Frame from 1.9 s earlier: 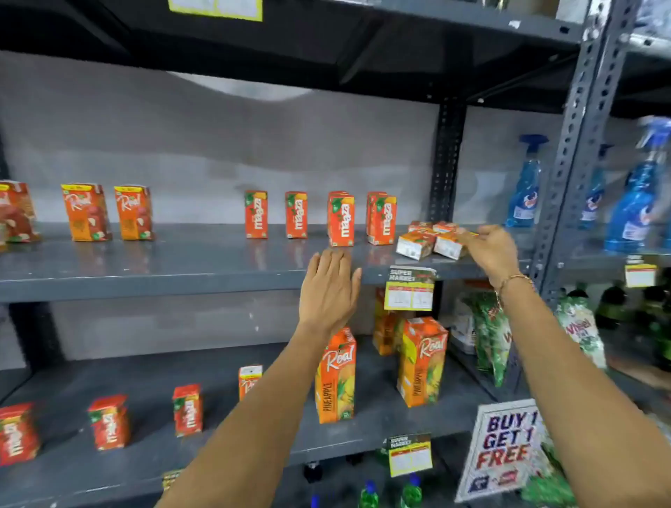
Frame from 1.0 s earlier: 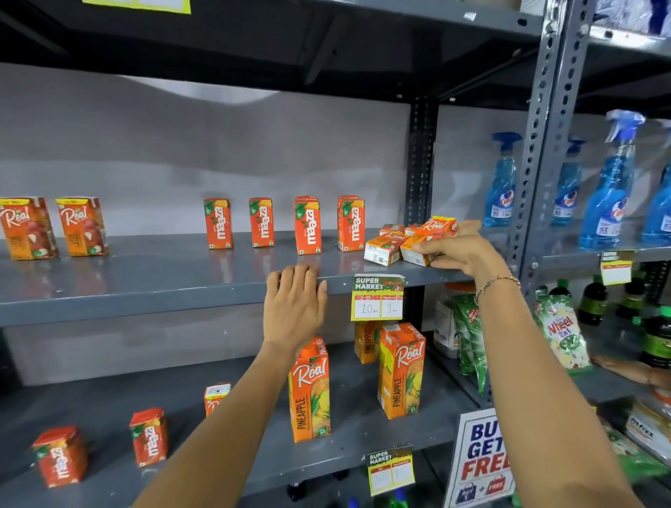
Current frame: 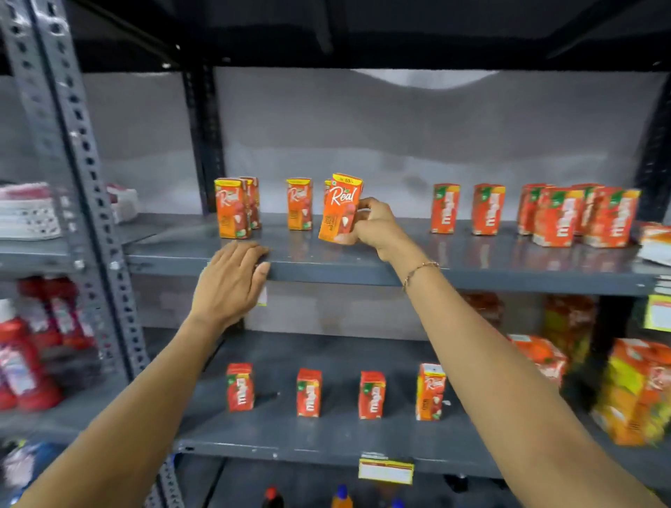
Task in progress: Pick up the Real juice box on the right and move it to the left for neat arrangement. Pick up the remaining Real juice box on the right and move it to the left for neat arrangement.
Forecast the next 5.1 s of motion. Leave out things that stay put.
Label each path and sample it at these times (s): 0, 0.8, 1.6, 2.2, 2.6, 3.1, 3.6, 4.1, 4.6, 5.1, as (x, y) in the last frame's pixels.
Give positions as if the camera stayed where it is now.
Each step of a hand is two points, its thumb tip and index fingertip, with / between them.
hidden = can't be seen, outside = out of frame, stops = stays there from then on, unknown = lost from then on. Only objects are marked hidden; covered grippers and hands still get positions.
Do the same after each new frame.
small orange Real juice box: (341, 208) (271, 209) stops
small orange Real juice box: (657, 247) (657, 247) (657, 247) (668, 249) (657, 249) (653, 232) (431, 215) (316, 210) stops
left hand: (265, 260)/(258, 258) (211, 259)/(212, 257) (417, 263)/(403, 270) (568, 273)/(539, 275) (574, 274)/(541, 272) (536, 277)/(502, 276) (334, 265)/(316, 268) (263, 256)/(248, 265) (261, 256)/(249, 266) (335, 263)/(323, 261)
right hand: (338, 242)/(347, 211) (269, 236)/(284, 203) (579, 237)/(567, 227) outside outside (644, 249)/(665, 233) (428, 249)/(438, 216) (314, 231)/(324, 203) (309, 234)/(321, 206) (464, 221)/(452, 215)

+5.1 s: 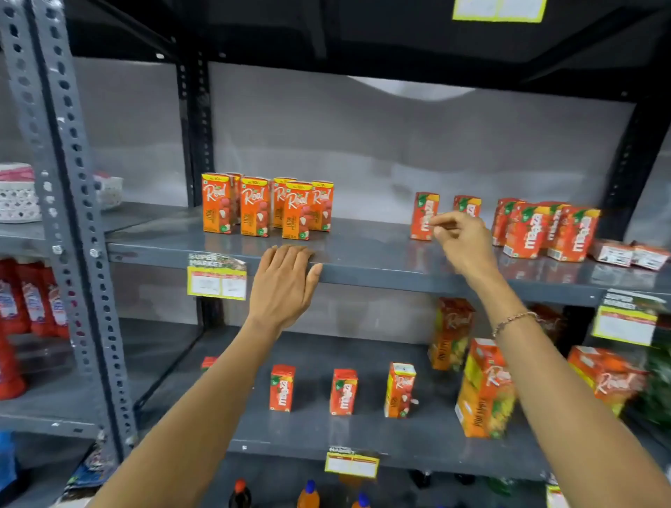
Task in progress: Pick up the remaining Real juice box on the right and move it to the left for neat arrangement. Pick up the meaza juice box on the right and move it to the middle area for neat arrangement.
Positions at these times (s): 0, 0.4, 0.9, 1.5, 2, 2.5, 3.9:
small red Maaza juice box: (650, 256) (650, 256) (650, 256) (656, 242) (646, 237) (452, 220) (424, 221)
left hand: (316, 262)/(305, 259) (465, 277)/(445, 276) (561, 288)/(538, 280) (561, 289)/(537, 278) (523, 284)/(500, 280) (361, 266)/(341, 264) (535, 284)/(515, 283)
right hand: (440, 229)/(429, 223) (647, 247)/(633, 239) (666, 241)/outside (647, 253)/(658, 259) (633, 266)/(632, 261) (448, 248)/(450, 237) outside

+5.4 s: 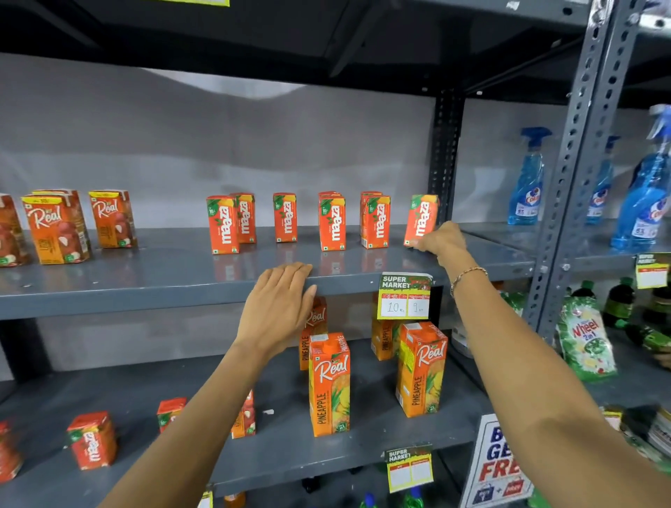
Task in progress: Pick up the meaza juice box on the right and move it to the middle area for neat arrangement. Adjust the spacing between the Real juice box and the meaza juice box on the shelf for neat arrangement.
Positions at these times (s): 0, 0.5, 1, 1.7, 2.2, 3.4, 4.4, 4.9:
small orange Real juice box: (7, 230) (7, 230) (7, 230) (7, 230) (7, 230) (7, 230) (37, 222) (39, 222)
small orange Real juice box: (56, 228) (56, 228) (56, 228) (56, 228) (56, 228) (56, 228) (100, 221) (84, 224)
small red Maaza juice box: (223, 224) (223, 224) (223, 224) (224, 220) (242, 220) (237, 224) stops
small red Maaza juice box: (421, 221) (290, 213) (268, 224) (268, 219) (288, 220) stops
left hand: (312, 286)/(302, 275) (163, 286)/(158, 282) (160, 275)/(155, 288) (245, 236)/(205, 228) (256, 239)/(228, 225) (60, 234)/(38, 243) (37, 248)/outside (38, 253)/outside
right hand: (405, 242)/(432, 233) (275, 246)/(290, 228) (255, 247)/(276, 229) (248, 240)/(271, 228) (269, 239)/(297, 226) (182, 248)/(185, 253) (70, 248)/(117, 222) (56, 248)/(104, 221)

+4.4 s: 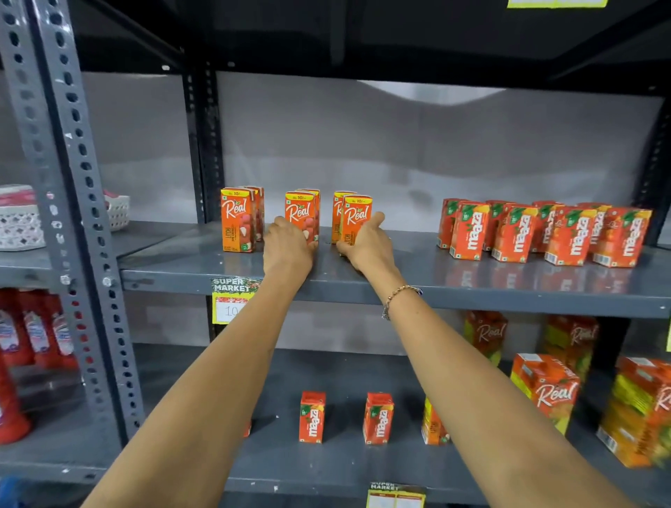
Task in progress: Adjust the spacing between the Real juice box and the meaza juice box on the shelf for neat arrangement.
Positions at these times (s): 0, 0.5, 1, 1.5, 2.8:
left hand: (312, 240)/(283, 224) (311, 244)/(282, 222) (318, 234)/(286, 215) (373, 244)/(327, 223) (364, 244)/(325, 222)
right hand: (335, 242)/(367, 221) (328, 242)/(360, 220) (351, 244)/(382, 233) (440, 249)/(480, 237) (493, 249)/(530, 233)

